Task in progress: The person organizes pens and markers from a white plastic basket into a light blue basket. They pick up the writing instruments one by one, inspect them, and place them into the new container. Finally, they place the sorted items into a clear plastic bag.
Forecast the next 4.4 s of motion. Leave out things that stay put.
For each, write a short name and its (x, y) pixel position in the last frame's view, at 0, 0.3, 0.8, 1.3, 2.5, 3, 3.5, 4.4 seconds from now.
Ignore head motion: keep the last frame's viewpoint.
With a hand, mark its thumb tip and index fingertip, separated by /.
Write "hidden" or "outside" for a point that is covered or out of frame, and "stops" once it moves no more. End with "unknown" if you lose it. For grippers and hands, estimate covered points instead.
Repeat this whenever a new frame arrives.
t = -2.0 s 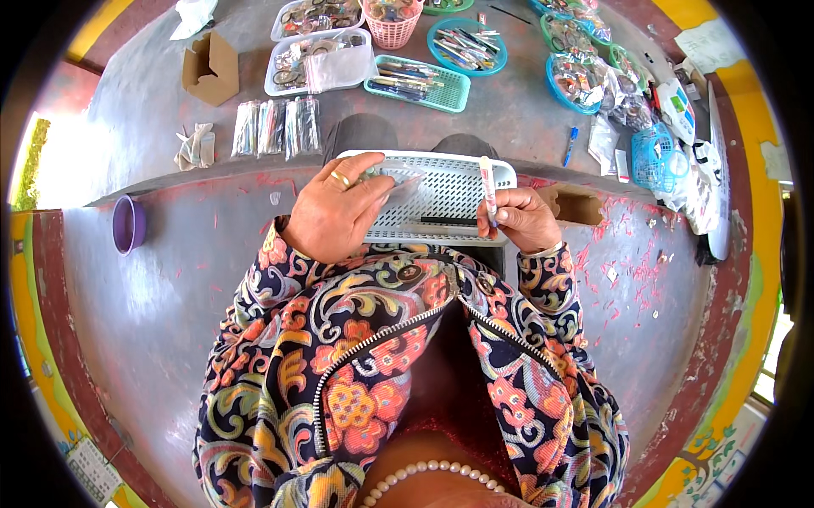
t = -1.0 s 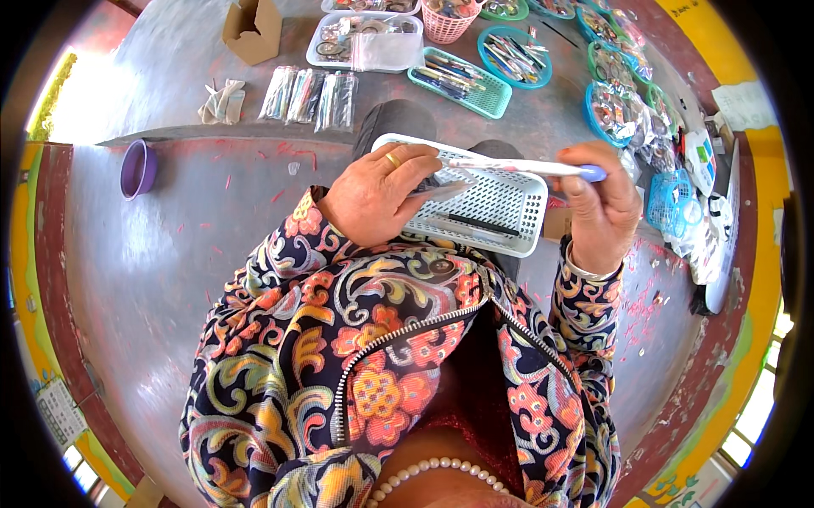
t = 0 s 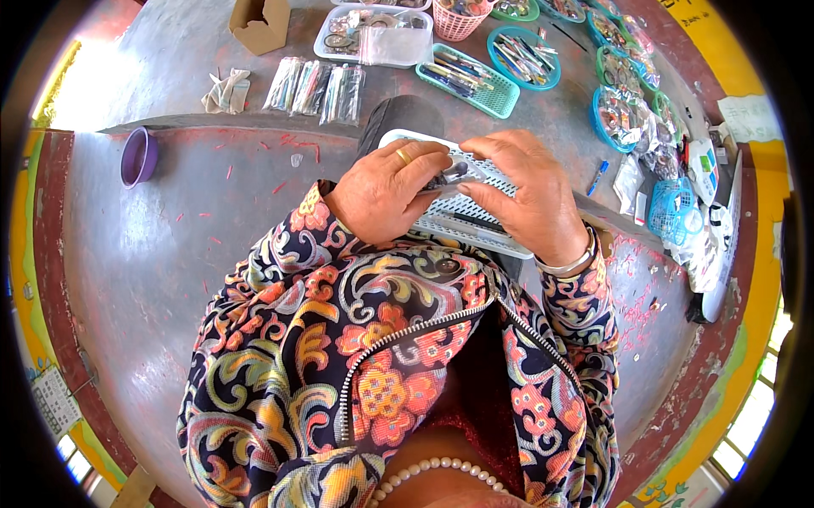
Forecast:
black pen: (478, 222) (478, 222) (478, 222) (483, 224) (566, 187) (574, 187) (579, 172) (484, 168)
left hand: (431, 193)/(447, 160) (432, 192)/(466, 161) (428, 187)/(452, 157) (431, 186)/(460, 153) (428, 183)/(450, 152) (427, 181)/(449, 153) (432, 191)/(461, 159) (435, 189)/(460, 156)
right hand: (469, 183)/(471, 152) (505, 179)/(509, 167) (506, 216)/(505, 205) (498, 231)/(496, 220) (561, 186)/(547, 171) (558, 195)/(544, 173) (568, 182)/(580, 144) (478, 183)/(478, 155)

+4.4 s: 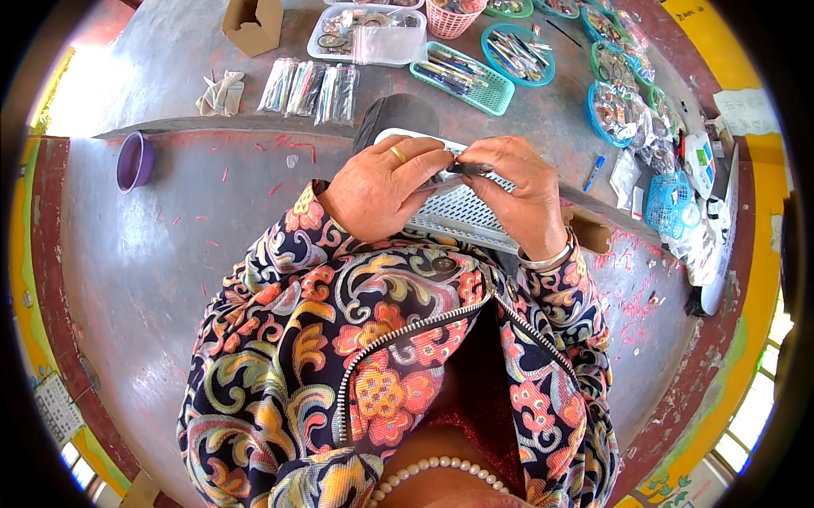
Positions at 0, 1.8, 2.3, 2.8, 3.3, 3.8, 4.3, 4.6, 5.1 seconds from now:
pale grey pen: hidden (457, 225) (464, 230) (490, 201) (524, 195) (525, 181) (528, 174) (500, 177) (451, 180)
right hand: (467, 181)/(467, 154) (486, 233)/(484, 226) (489, 239)/(483, 228) (523, 210)/(522, 197) (549, 208)/(551, 193) (559, 201)/(558, 187) (584, 186)/(577, 162) (533, 179)/(528, 150) (456, 184)/(459, 161)

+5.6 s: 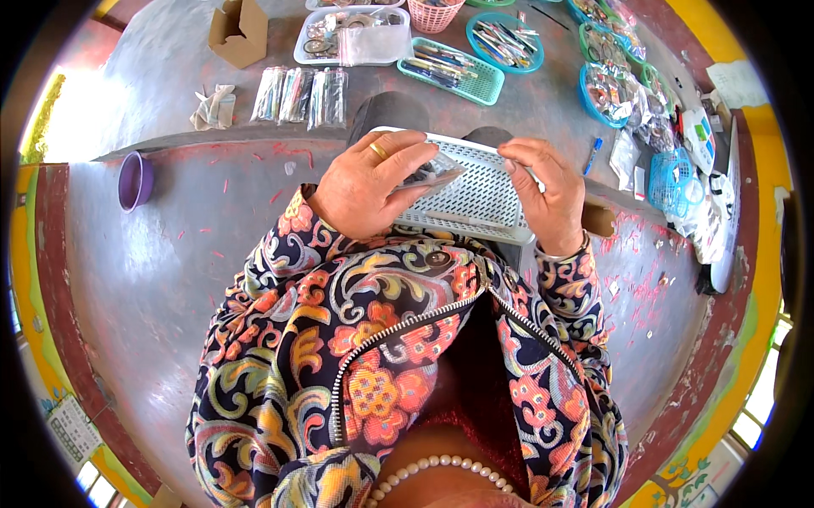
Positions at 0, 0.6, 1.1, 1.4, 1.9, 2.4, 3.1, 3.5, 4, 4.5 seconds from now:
clear zip bag of pens: (432, 171) (435, 172) (434, 173) (435, 175) (431, 174) (423, 180) (423, 175) (423, 174) (424, 167) (409, 163)
white pen: hidden hidden (472, 195) (511, 171) (541, 157) (488, 174) (452, 163) (445, 159) hidden hidden
left hand: (417, 188)/(433, 150) (417, 189)/(428, 165) (417, 194)/(439, 172) (417, 192)/(433, 171) (417, 192)/(430, 168) (423, 191)/(434, 147) (421, 190)/(429, 140) (422, 191)/(430, 143) (416, 185)/(421, 131) (404, 193)/(396, 119)
right hand: (503, 170)/(499, 152) (480, 223)/(481, 216) (504, 196)/(500, 191) (551, 183)/(547, 173) (587, 174)/(578, 155) (538, 185)/(547, 157) (478, 169)/(473, 143) (455, 173)/(443, 147) (458, 178)/(461, 140) (465, 169)/(466, 165)

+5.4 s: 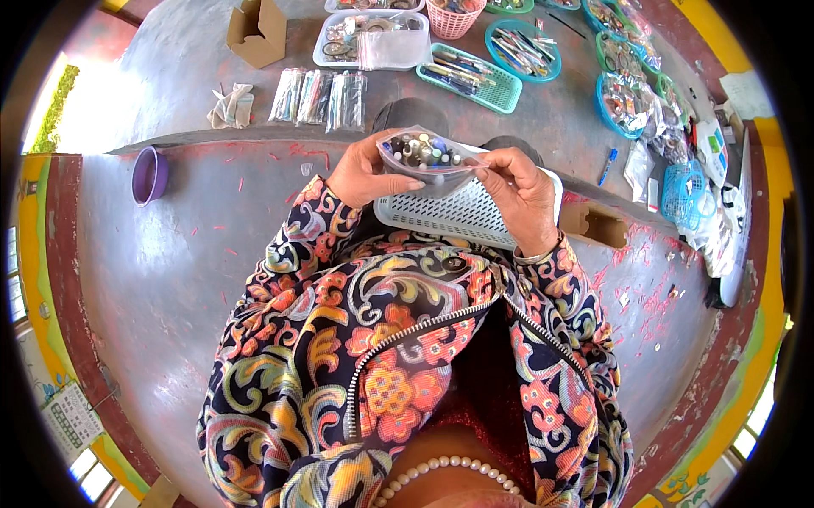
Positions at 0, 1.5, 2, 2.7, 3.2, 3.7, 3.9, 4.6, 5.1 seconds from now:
clear zip bag of pens: (429, 161) (388, 147) (374, 132) (399, 165) (401, 173) (405, 174) (405, 176) (407, 165) (417, 159)
white plastic basket: (466, 203) (471, 201) (589, 126) (571, 135) (569, 128) stops
mint green rectangular basket of pens: (469, 79) (469, 79) (469, 79) (469, 79) (463, 83) (467, 106) stops
dark blue pen: hidden hidden hidden hidden hidden (450, 91) (436, 81) (406, 93) hidden
left hand: (416, 186)/(422, 138) (354, 129)/(377, 110) (332, 114)/(350, 93) (374, 149)/(383, 125) (379, 159)/(389, 133) (384, 162)/(393, 134) (384, 161)/(393, 137) (396, 171)/(398, 141) (406, 158)/(405, 129)
right hand: (476, 169)/(479, 165) (539, 193)/(540, 186) (599, 188)/(592, 183) (550, 169)/(539, 171) (501, 121)/(503, 128) (476, 169)/(475, 172) (486, 128)/(489, 135) (388, 139)/(386, 138) (435, 63)/(442, 61)

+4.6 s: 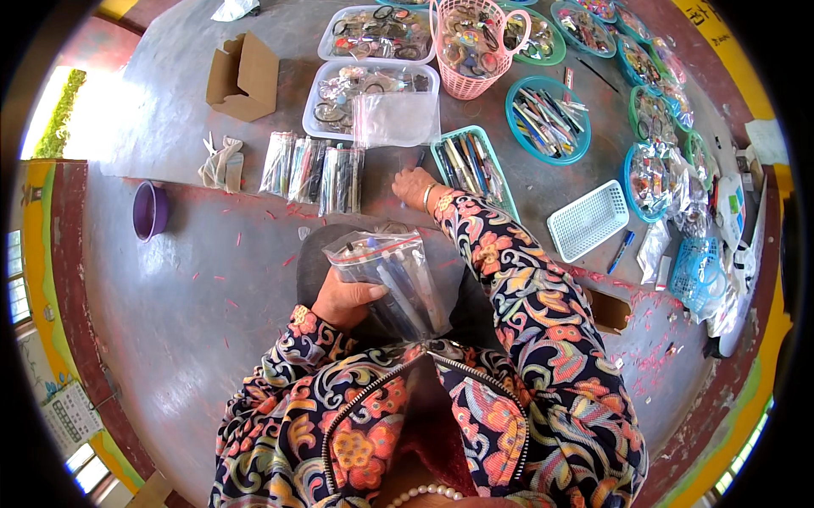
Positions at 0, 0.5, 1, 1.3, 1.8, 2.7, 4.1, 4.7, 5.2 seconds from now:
clear zip bag of pens: (392, 282) (399, 283) (397, 278) (396, 277) (387, 272) (309, 267) (368, 261) (378, 282) (375, 297)
mint green rectangular basket of pens: (474, 175) (474, 175) (466, 183) (464, 187) (451, 177) (451, 272) (416, 314) stops
left hand: (378, 293)/(390, 249) (386, 288)/(395, 244) (386, 284)/(393, 242) (387, 284)/(393, 240) (377, 274)/(384, 232) (292, 278)/(287, 230) (378, 283)/(370, 242) (379, 307)/(384, 267) (374, 309)/(374, 302)
right hand: (404, 192)/(403, 190) (456, 124)/(464, 121) (487, 154)/(491, 154) (479, 159)/(485, 159) (481, 159)/(481, 159) (488, 300)/(485, 293) (412, 311)/(411, 294) (429, 319)/(423, 309) (420, 316)/(410, 316)

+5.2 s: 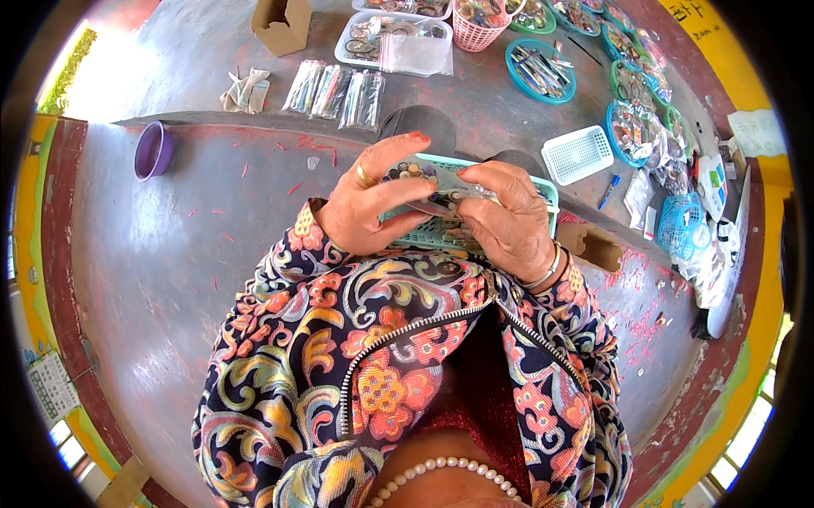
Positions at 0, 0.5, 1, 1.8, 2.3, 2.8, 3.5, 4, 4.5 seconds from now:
clear zip bag of pens: (426, 188) (436, 188) (431, 180) (445, 196) (434, 186) (423, 176) stops
teal blue click pen: (516, 229) (516, 229) (516, 229) (516, 229) (495, 235) (548, 217) (578, 205) (505, 180) (448, 190)
left hand: (420, 213)/(431, 184) (406, 223)/(417, 214) (405, 228)/(419, 216) (423, 244)/(445, 234) (411, 237)/(439, 225) (407, 227)/(431, 214) (410, 211)/(428, 202) (409, 234)/(431, 211) (406, 235)/(428, 215)
right hand: (472, 217)/(468, 205) (500, 234)/(505, 220) (684, 481)/(682, 500) (542, 250)/(541, 243) (510, 247)/(513, 235) (540, 222)/(542, 216) (586, 205)/(585, 195) (504, 189)/(518, 161) (451, 199)/(450, 180)

